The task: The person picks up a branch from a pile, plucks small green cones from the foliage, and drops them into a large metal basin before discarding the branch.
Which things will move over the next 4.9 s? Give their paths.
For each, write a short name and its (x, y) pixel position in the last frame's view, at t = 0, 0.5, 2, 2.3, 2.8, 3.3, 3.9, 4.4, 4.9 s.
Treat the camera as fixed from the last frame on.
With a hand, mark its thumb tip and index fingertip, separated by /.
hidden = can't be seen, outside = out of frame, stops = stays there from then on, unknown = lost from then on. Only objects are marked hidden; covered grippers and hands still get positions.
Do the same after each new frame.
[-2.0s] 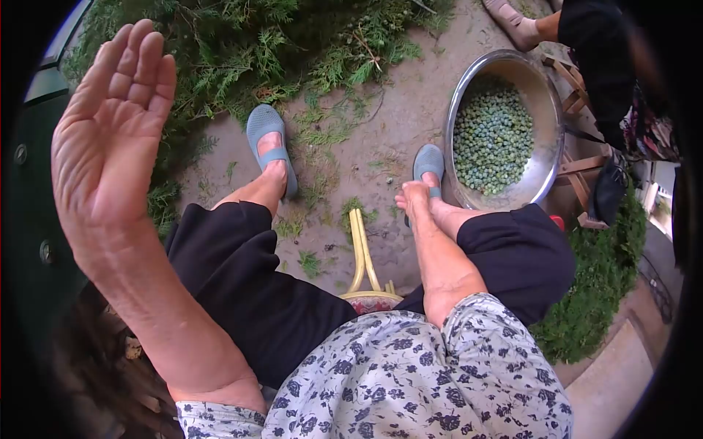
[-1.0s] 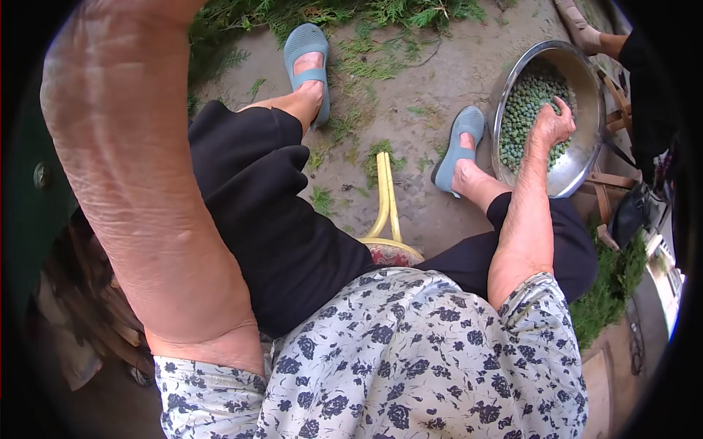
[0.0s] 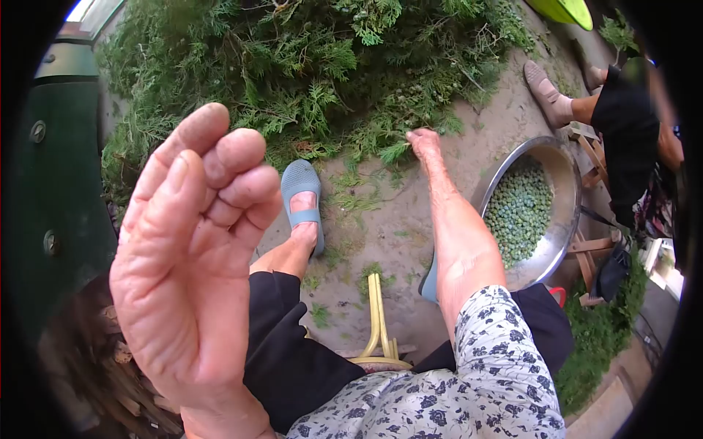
leafy cypress sprig with green cones: (382, 140) (373, 164) (288, 26) (271, 40) (342, 31) (441, 122) (402, 87) (406, 104) (455, 93)
left hand: (168, 173)/(209, 114) (178, 168)/(215, 116) (328, 115)/outside (180, 46)/outside (326, 41)/(475, 56) (582, 217)/(553, 138) (563, 134)/(542, 138) (537, 142)/(508, 146) (553, 189)/(515, 174)
right hand: (406, 134)/(412, 133) (402, 177)/(406, 170) unknown

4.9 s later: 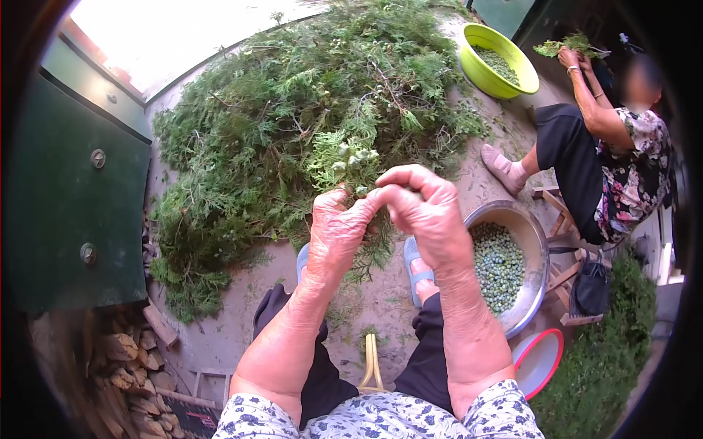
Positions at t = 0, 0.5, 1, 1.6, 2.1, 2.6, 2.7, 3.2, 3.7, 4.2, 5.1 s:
leafy cypress sprig with green cones: (351, 178) (367, 177) (374, 173) (369, 177) (369, 173) (365, 171) (359, 170) (361, 175) (353, 180) (340, 162) (303, 163)
handful of small green cones: hidden hidden hidden (417, 206) (422, 191) (409, 198) (418, 201) (422, 196) (426, 190) (429, 185) hidden
left hand: (380, 192)/(376, 195) (388, 205)/(390, 199) (397, 208)/(398, 181) (382, 197)/(384, 184) (386, 193)/(387, 180) (374, 191)/(373, 181) (369, 188)/(369, 178) (379, 199)/(379, 194) (371, 199)/(372, 189) (358, 180)/(359, 172) (329, 167)/(328, 159)
right hand: (383, 195)/(382, 188) (387, 186)/(384, 192) (410, 168)/(407, 157) (414, 177)/(404, 180) (391, 184)/(393, 178) (409, 174)/(397, 181) (417, 164)/(406, 169) (373, 190)/(392, 164) (386, 168)/(381, 179) (437, 157)/(421, 161) (522, 221)/(520, 221)

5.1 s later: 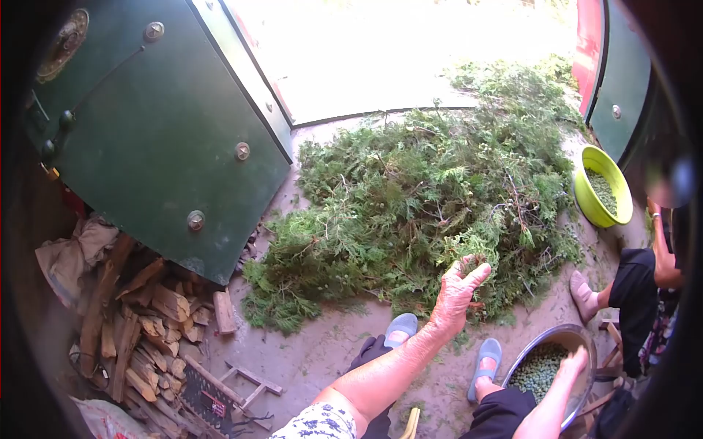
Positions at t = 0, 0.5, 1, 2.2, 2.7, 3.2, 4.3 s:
leafy cypress sprig with green cones: (467, 255) (471, 259) (475, 260) (481, 269) (496, 297) (506, 304) (511, 315)
left hand: (486, 265)/(481, 257) (493, 271)/(481, 254) (496, 274)/(488, 260) (497, 277)/(500, 274) (507, 313)/(505, 310) (521, 320)/(517, 327) (519, 315)/(510, 327)
right hand: (583, 344)/(581, 345) (490, 307)/(487, 299) (487, 302)/(486, 314) (510, 298)/(513, 284) (510, 299)/(507, 292) (526, 294)/(526, 282) (536, 286)/(522, 287)

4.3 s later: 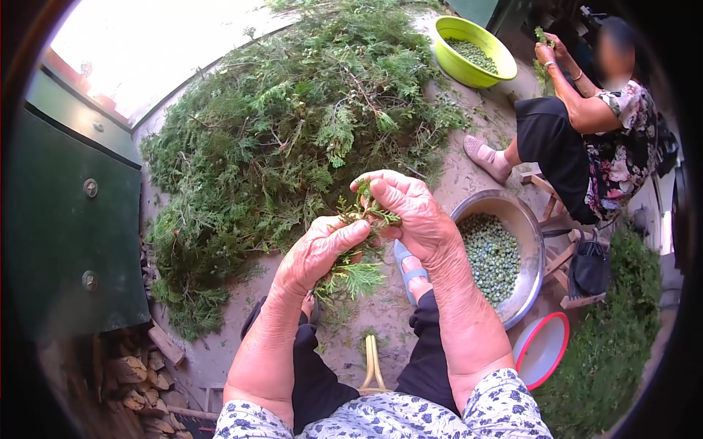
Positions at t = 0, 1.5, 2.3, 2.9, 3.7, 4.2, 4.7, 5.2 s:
leafy cypress sprig with green cones: (360, 228) (266, 228) (324, 207) hidden hidden hidden hidden hidden
thin bare twig with green cones: hidden hidden hidden hidden (376, 210) (348, 194) (269, 203) (300, 200)
left hand: (369, 224)/(375, 239) (237, 186)/(255, 180) (215, 193)/(232, 187) (216, 192)/(227, 187) (245, 206)/(261, 194) (260, 206)/(262, 197) (281, 205)/(279, 199) (313, 216)/(319, 217)
right hand: (375, 178)/(359, 186) (465, 175)/(464, 166) (332, 243)/(335, 231) (339, 75)/(343, 66) (380, 225)/(388, 218) (345, 214)/(341, 216) (287, 241)/(289, 235) (303, 213)/(308, 191)

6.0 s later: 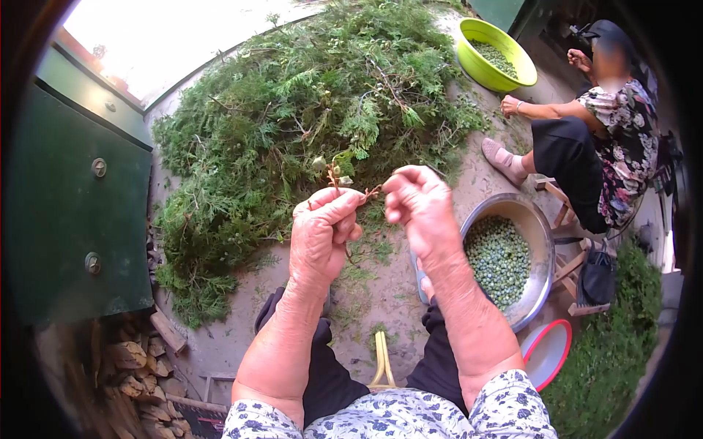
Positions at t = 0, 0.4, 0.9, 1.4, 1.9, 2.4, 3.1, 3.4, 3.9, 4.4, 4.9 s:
thin bare twig with green cones: (343, 189) (373, 193) (372, 196) (353, 190) (384, 204) (400, 216) (423, 233) (369, 199) (364, 201) (366, 201) hidden
handful of small green cones: hidden hidden hidden (399, 200) (409, 202) (418, 212) (432, 226) hidden hidden hidden hidden
left hand: (352, 193)/(356, 196) (372, 203)/(380, 221) (373, 198)/(376, 200) (360, 195)/(367, 200) (389, 208)/(395, 218) (397, 216)/(395, 230) (439, 244)/(432, 243) (356, 176)/(367, 177) (319, 174)/(324, 170) (324, 177)/(324, 173) (261, 176)/(255, 177)
right hand: (396, 178)/(394, 172) (388, 179)/(376, 189) (385, 194)/(379, 189) (409, 189)/(390, 183) (409, 186)/(401, 175) (398, 201)/(388, 201) (425, 197)/(421, 204) (534, 212)/(535, 204) (539, 229)/(540, 234) (413, 224)/(404, 211) (400, 288)/(405, 284)

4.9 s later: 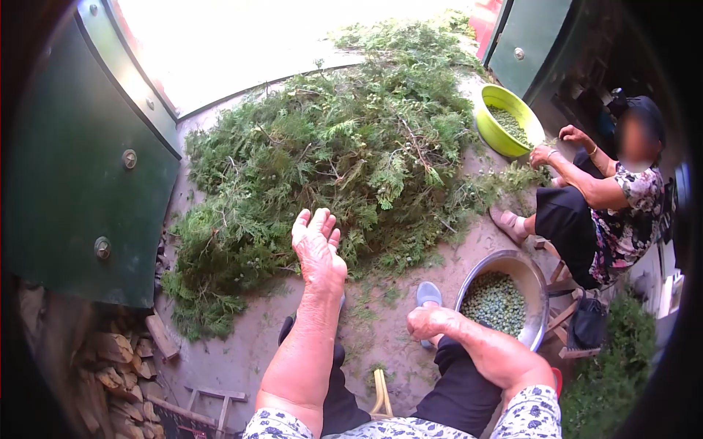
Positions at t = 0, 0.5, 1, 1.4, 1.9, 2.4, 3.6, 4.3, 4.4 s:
cypress branch with long brown stem: hidden hidden hidden hidden hidden hidden (357, 194) (376, 203) (376, 210)
left hand: (318, 209)/(307, 209) (358, 211)/(342, 200) (472, 265)/(467, 251) (296, 274)/(294, 271) (284, 340)/(297, 343) (304, 240)/(325, 235) (374, 246)/(382, 243) (364, 223)/(370, 226) (369, 222)/(374, 220)
right hand: (412, 324)/(416, 320) (388, 228)/(385, 227) (448, 233)/(442, 229) (456, 228)/(450, 226) (446, 229)/(438, 227) (428, 235)/(423, 234) (380, 190)/(381, 185) (422, 270)/(424, 262) (416, 281)/(417, 271)

